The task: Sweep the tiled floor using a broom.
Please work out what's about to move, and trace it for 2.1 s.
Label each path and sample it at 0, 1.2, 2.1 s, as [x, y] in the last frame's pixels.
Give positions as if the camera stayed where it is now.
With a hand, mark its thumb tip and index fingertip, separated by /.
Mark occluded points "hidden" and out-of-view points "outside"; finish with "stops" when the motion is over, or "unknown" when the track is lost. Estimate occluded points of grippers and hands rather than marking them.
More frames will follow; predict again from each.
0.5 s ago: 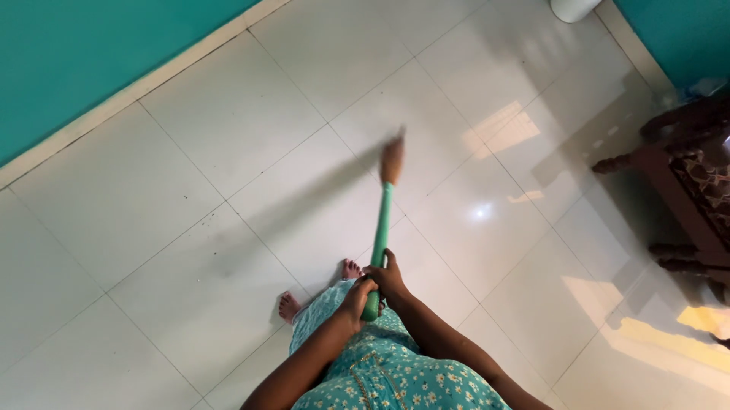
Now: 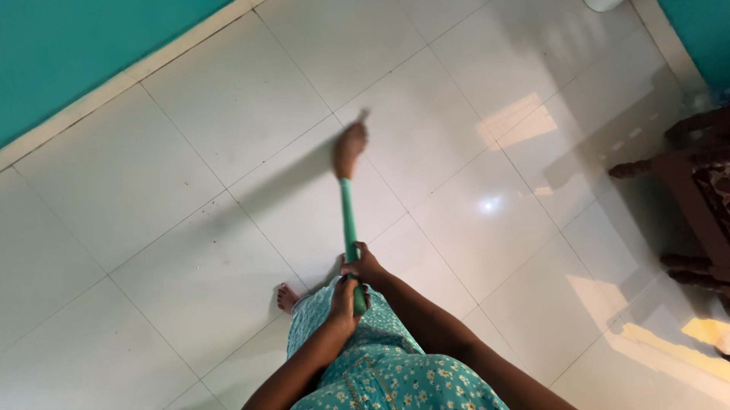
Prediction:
broom with green handle: [348, 212] [412, 196] [340, 112]
left hand: [356, 279]/[357, 277] [385, 233]/[387, 235] [364, 184]/[360, 178]
right hand: [343, 267]/[358, 243] [383, 223]/[403, 219] [349, 177]/[355, 155]

